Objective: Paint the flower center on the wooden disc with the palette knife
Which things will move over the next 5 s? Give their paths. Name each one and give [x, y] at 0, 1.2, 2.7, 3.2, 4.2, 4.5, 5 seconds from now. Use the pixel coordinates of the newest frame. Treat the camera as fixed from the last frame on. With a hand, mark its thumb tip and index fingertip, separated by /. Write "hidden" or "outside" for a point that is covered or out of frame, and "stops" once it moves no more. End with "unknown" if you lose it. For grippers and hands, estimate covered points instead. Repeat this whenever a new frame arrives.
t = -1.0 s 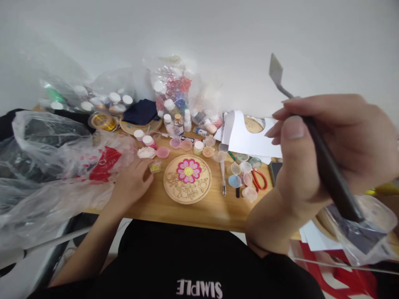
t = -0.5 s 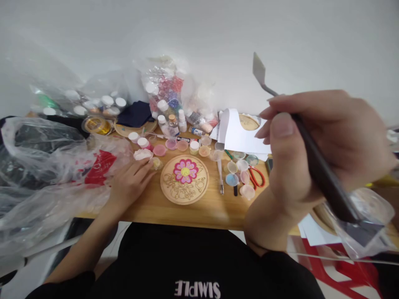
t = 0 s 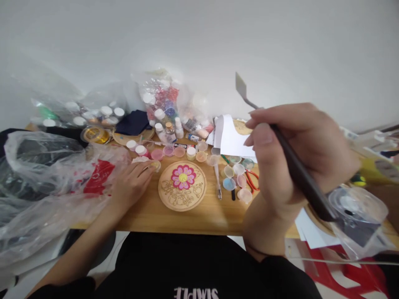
palette knife with dark handle: [287, 152] [289, 153] [292, 153] [290, 152] [226, 127] [241, 129] [257, 125]
small cup of purple paint: [168, 150] [168, 150] [168, 150] [166, 153] [191, 125] [211, 117] [228, 120]
left hand: [148, 173]/[155, 169] [169, 155]/[167, 155] [154, 145]/[164, 134] [159, 139]/[164, 141] [176, 77]/[180, 86] [205, 77]/[207, 86] [219, 127]/[237, 112]
right hand: [259, 130]/[245, 128] [259, 129]/[252, 122] [265, 126]/[253, 123] [262, 125]/[249, 125] [194, 149]/[207, 112] [202, 140]/[224, 111] [215, 132]/[243, 107]

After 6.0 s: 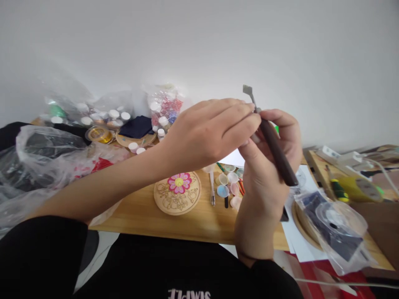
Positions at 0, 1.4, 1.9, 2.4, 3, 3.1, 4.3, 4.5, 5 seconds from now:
palette knife with dark handle: [269, 137] [294, 144] [312, 147] [334, 145] [337, 145] [337, 145] [336, 142] stops
left hand: [251, 120]/[253, 125] [160, 154]/[165, 147] [167, 157]/[174, 151] [167, 158]/[171, 154] [167, 160]/[171, 153] [166, 159]/[169, 155] [184, 160]/[188, 152] [175, 164]/[177, 158] [174, 162]/[177, 158]
right hand: [237, 134]/[260, 118] [268, 136]/[284, 123] [283, 137]/[302, 125] [302, 139]/[325, 125] [303, 142]/[330, 125] [304, 144]/[332, 125] [307, 144]/[332, 126] stops

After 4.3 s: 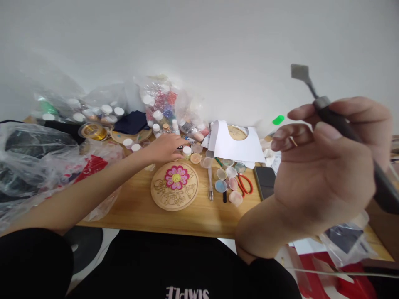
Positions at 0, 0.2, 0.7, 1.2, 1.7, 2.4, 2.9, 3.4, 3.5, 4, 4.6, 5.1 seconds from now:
palette knife with dark handle: [343, 129] [343, 129] [343, 128] [344, 130] [346, 129] [347, 128] [331, 128] [191, 148] [177, 158] [126, 154] [121, 145] [126, 155]
small cup of orange paint: [196, 158] [196, 158] [196, 158] [196, 158] [196, 158] [196, 158] [193, 147] [157, 148] [149, 148] [111, 146] [105, 145] [105, 144]
left hand: [181, 156]/[186, 147] [172, 160]/[174, 153] [171, 158]/[175, 154] [172, 158]/[178, 151] [191, 161]/[194, 153] [194, 161]/[196, 155] [191, 153]/[196, 143] [164, 156]/[164, 143] [156, 157]/[155, 142] [127, 155]/[125, 142] [120, 153]/[127, 144] [122, 153]/[128, 144]
right hand: [309, 132]/[340, 109] [312, 134]/[341, 109] [311, 133]/[341, 110] [311, 133]/[343, 108] [313, 134]/[342, 110] [315, 132]/[345, 109] [301, 132]/[326, 108] [180, 140]/[176, 132] [164, 147]/[159, 139] [112, 154]/[106, 141] [103, 154]/[104, 142] [115, 152]/[101, 146]

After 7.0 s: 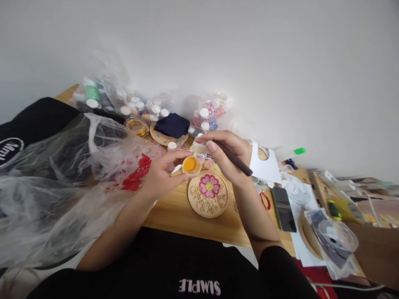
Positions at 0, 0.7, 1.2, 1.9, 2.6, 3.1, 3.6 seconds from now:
palette knife with dark handle: [226, 151] [180, 193] [180, 195] [175, 185] [167, 184] [167, 179] [163, 183]
small cup of orange paint: [191, 165] [159, 182] [165, 175] [160, 173] [148, 171] [151, 165] [146, 168]
clear plastic pipette: hidden hidden hidden hidden [206, 150] [212, 145] [195, 141]
left hand: [197, 173]/[193, 156] [165, 190]/[165, 175] [172, 187]/[168, 169] [168, 183]/[164, 166] [155, 181]/[152, 163] [161, 173]/[158, 159] [155, 177]/[149, 160]
right hand: [208, 144]/[201, 140] [175, 190]/[169, 182] [178, 194]/[169, 182] [220, 151]/[217, 152] [213, 153]/[214, 153] [222, 146]/[218, 147] [203, 137]/[198, 139]

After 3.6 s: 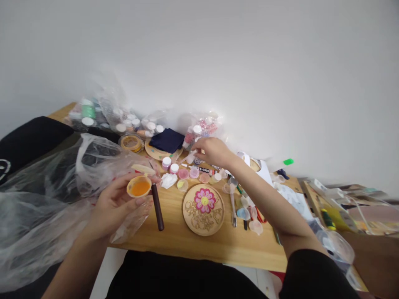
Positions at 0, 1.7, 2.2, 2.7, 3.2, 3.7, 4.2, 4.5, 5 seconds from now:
palette knife with dark handle: [156, 202] [191, 196] [195, 200] [186, 193] [167, 184] [175, 186] [231, 176] [288, 175] outside
small cup of orange paint: [139, 187] [180, 181] [182, 181] [170, 176] [148, 171] [157, 171] [213, 166] [228, 153] [226, 154]
clear plastic pipette: [189, 156] [273, 182] [267, 177] [262, 173] [204, 159] [196, 165] hidden hidden hidden
left hand: [148, 195]/[143, 178] [186, 189]/[179, 171] [189, 189]/[183, 174] [179, 184]/[169, 167] [160, 175]/[146, 162] [170, 176]/[158, 163] [221, 178]/[213, 158] [240, 166]/[229, 145] [231, 167]/[226, 142]
right hand: [196, 152]/[192, 154] [307, 223]/[306, 195] unknown

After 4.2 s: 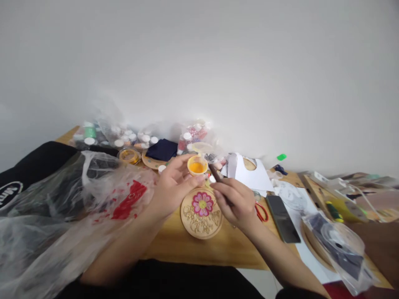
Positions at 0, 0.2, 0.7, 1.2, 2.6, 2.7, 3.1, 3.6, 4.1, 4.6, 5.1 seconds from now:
palette knife with dark handle: [216, 174] [264, 165] [320, 181] hidden [236, 153] [236, 153] [237, 154] [240, 157] stops
small cup of orange paint: [197, 166] [208, 152] [203, 153] [199, 154] [201, 146] stops
left hand: [204, 176]/[197, 159] [218, 162]/[208, 146] [209, 164]/[202, 142] [206, 163]/[204, 142] [203, 152]/[201, 140] stops
right hand: [216, 190]/[208, 188] [268, 174]/[266, 167] [364, 184]/[351, 171] unknown

